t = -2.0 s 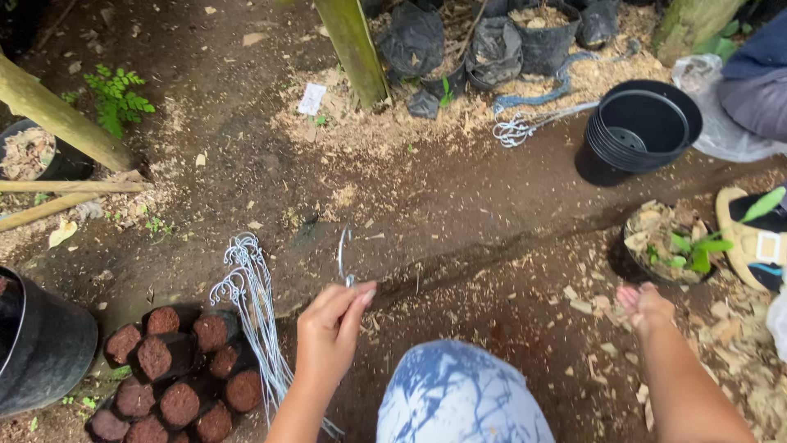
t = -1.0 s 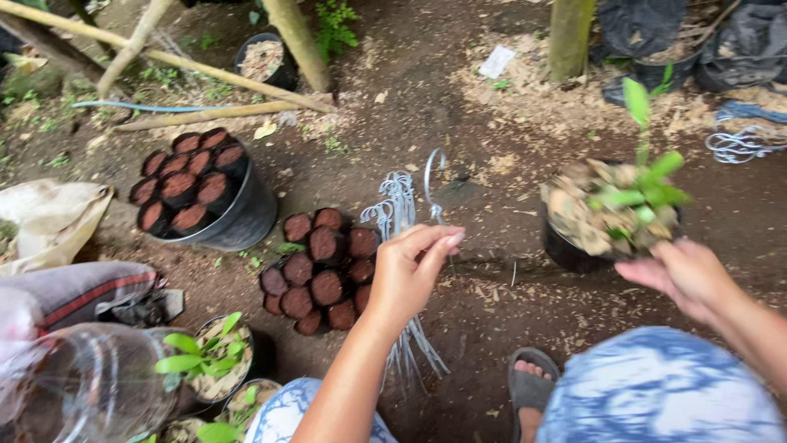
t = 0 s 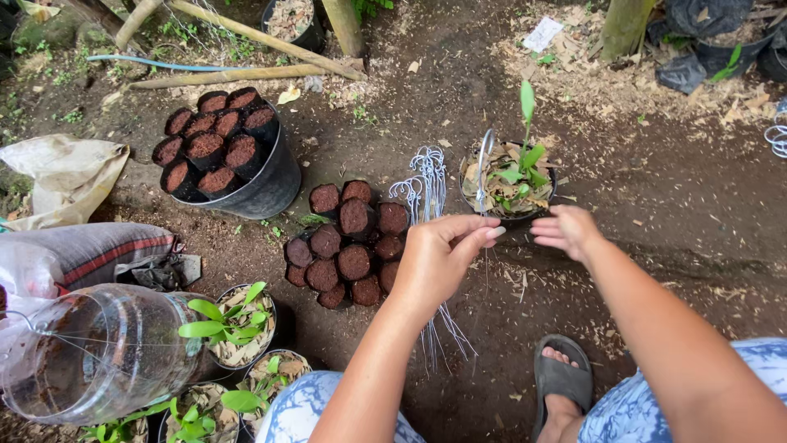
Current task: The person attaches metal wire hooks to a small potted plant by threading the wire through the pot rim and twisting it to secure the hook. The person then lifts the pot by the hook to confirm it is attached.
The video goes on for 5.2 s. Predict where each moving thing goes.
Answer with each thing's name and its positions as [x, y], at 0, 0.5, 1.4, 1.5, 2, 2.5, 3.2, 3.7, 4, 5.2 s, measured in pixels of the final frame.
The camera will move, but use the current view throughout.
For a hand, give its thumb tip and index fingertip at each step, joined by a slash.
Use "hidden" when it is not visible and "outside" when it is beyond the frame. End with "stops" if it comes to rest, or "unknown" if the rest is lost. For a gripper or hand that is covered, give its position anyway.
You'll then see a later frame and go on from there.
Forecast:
small black pot with green plant and dry leaves: [508, 182] [508, 182] [508, 182] [508, 182] [508, 182] [508, 182] [508, 182] [508, 182] [508, 182] [500, 168]
metal wire hanger with hook: [481, 199] [494, 197] [498, 192] [508, 187] [510, 159] [545, 157] [519, 156] [502, 176] [509, 179] [495, 182]
left hand: [493, 232]/[495, 222] [503, 228]/[507, 219] [507, 225]/[510, 215] [516, 221]/[518, 208] [518, 187]/[515, 180] [542, 188]/[540, 181] [529, 186]/[528, 182] [511, 206]/[515, 199] [517, 213]/[521, 205] [503, 215]/[506, 208]
right hand: [551, 206]/[543, 206] [537, 221]/[515, 208] [558, 196]/[529, 192] [556, 203]/[526, 201] [527, 164]/[506, 122] outside/[283, 436] [580, 102]/[574, 91] [538, 219]/[518, 206] [535, 219]/[516, 206] [510, 215]/[508, 209]

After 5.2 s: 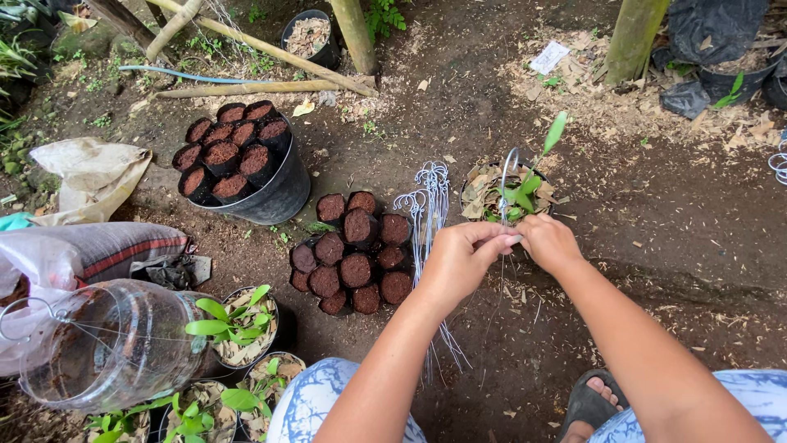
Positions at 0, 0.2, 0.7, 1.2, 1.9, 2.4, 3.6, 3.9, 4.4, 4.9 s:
metal wire hanger with hook: [503, 207] [504, 208] [505, 208] [515, 207] [518, 202] [519, 204] [481, 185] [480, 186] [489, 208] [495, 194]
left hand: [510, 240]/[514, 233] [507, 244]/[511, 236] [509, 245]/[511, 235] [518, 243]/[519, 233] [522, 237]/[523, 227] [523, 239]/[528, 228] [500, 212]/[503, 201] [500, 217]/[502, 206] [505, 239]/[510, 221] [508, 231]/[512, 206]
right hand: [519, 238]/[517, 232] [518, 237]/[511, 229] [515, 239]/[515, 238] [527, 223]/[531, 223] [531, 243]/[526, 230] [562, 231]/[556, 185] [558, 294]/[546, 262] [543, 268]/[545, 266] [516, 249]/[521, 246] [516, 247]/[520, 246]

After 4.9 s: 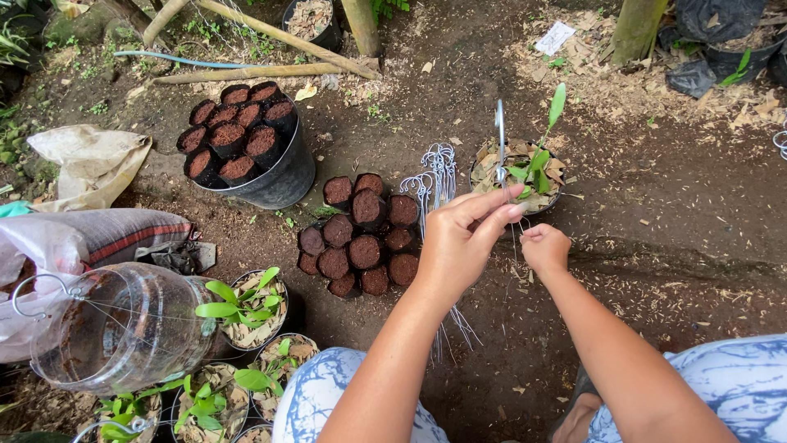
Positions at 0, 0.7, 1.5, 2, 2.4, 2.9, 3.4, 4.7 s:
metal wire hanger with hook: [502, 175] [498, 171] [491, 162] [470, 205] [463, 256] [482, 278] [476, 276] [466, 237]
left hand: [514, 212]/[519, 187] [512, 205]/[515, 181] [508, 194]/[511, 170] [459, 181]/[509, 194] [500, 317]/[509, 241] [489, 249]/[500, 236] [495, 242]/[498, 238] [500, 234]/[502, 226]
right hand: [518, 233]/[522, 232] [520, 232]/[523, 230] [526, 230]/[526, 229] [535, 233]/[537, 232] [536, 241]/[536, 238] [522, 258]/[521, 255] [520, 261]/[520, 257] [522, 246]/[521, 242]

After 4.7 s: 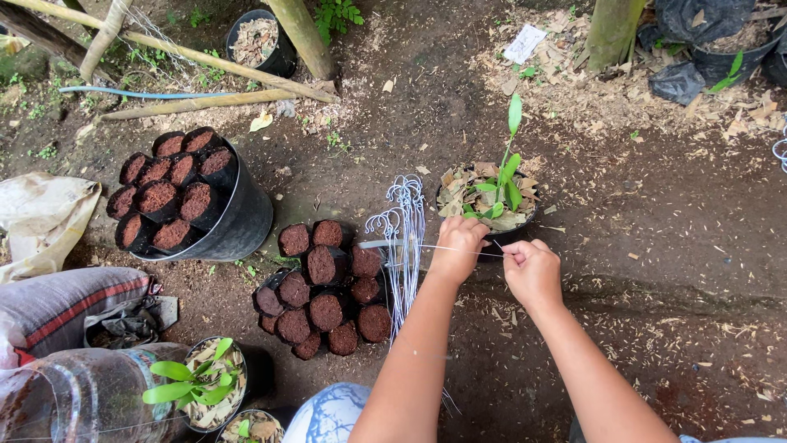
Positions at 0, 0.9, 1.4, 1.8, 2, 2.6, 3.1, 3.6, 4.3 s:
metal wire hanger with hook: [449, 249] [435, 250] [432, 281] [430, 274] [429, 264] [461, 228] [492, 213] [496, 205] [460, 226]
left hand: [484, 243]/[485, 234] [483, 262]/[488, 256] [487, 261]/[490, 255] [489, 263]/[491, 252] [491, 263]/[491, 248] [499, 259]/[495, 251] [505, 259]/[498, 255] stops
right hand: [507, 255]/[506, 250] [496, 264]/[497, 262] [501, 274]/[502, 269] [502, 266]/[503, 264] [499, 262]/[502, 259] [503, 252]/[505, 249] [506, 246]/[508, 242] [506, 245]/[508, 242] [511, 259]/[513, 254]

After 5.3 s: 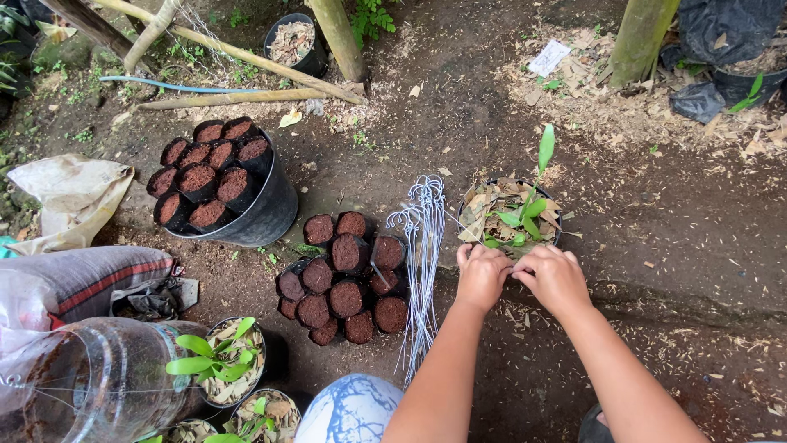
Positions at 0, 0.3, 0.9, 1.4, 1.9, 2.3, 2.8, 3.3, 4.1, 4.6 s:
metal wire hanger with hook: [465, 230] [468, 225] [484, 219] [497, 214] [470, 210] [448, 195] [423, 168] [449, 159] [463, 163] [465, 163]
left hand: [509, 270]/[511, 265] [510, 268]/[513, 265] [515, 262]/[515, 263] [517, 252]/[516, 250] [449, 207]/[449, 195] [374, 196]/[424, 184] [452, 207]/[442, 165] [464, 213]/[479, 170] [474, 215]/[490, 178] [475, 210]/[488, 169]
right hand: [518, 278]/[521, 270] [518, 277]/[523, 261] [524, 278]/[522, 263] [522, 275]/[525, 265] [520, 269]/[523, 263] [520, 265]/[521, 255] [507, 248]/[509, 239] [522, 284]/[530, 243] [509, 233]/[513, 234] [494, 236]/[518, 231]

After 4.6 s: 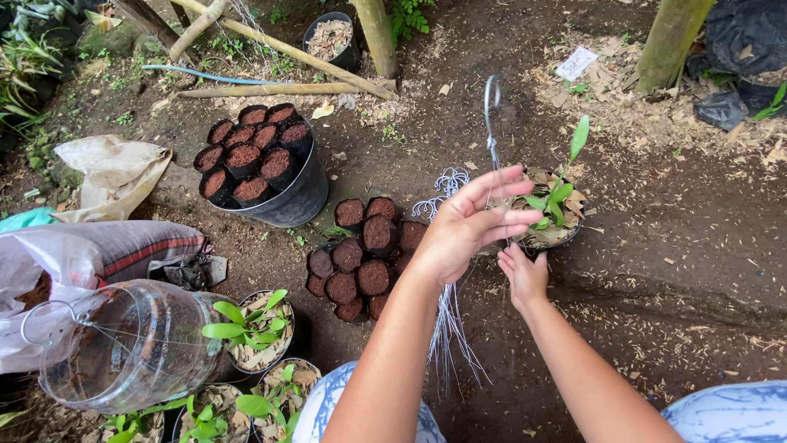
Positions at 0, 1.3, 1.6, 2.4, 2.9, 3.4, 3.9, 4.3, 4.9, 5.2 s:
metal wire hanger with hook: [496, 162] [547, 146] [542, 143] [534, 147] [527, 144] [523, 148] [515, 165] [522, 175] [527, 159] [520, 161]
left hand: [503, 207]/[517, 169] [544, 175]/[566, 135] [542, 173]/[561, 132] [534, 175]/[552, 133] [527, 173]/[543, 132] [524, 175]/[534, 138] [515, 191]/[524, 155] [527, 205]/[534, 175] [530, 183]/[535, 153] [524, 182]/[528, 156]
right hand: [513, 240]/[536, 238] [533, 254]/[539, 250] [533, 264]/[539, 249] [543, 261]/[547, 253] [541, 260]/[546, 253] [515, 241]/[509, 257] [552, 246]/[539, 251] [577, 229]/[579, 223] [548, 339]/[547, 309] [561, 313]/[556, 311]

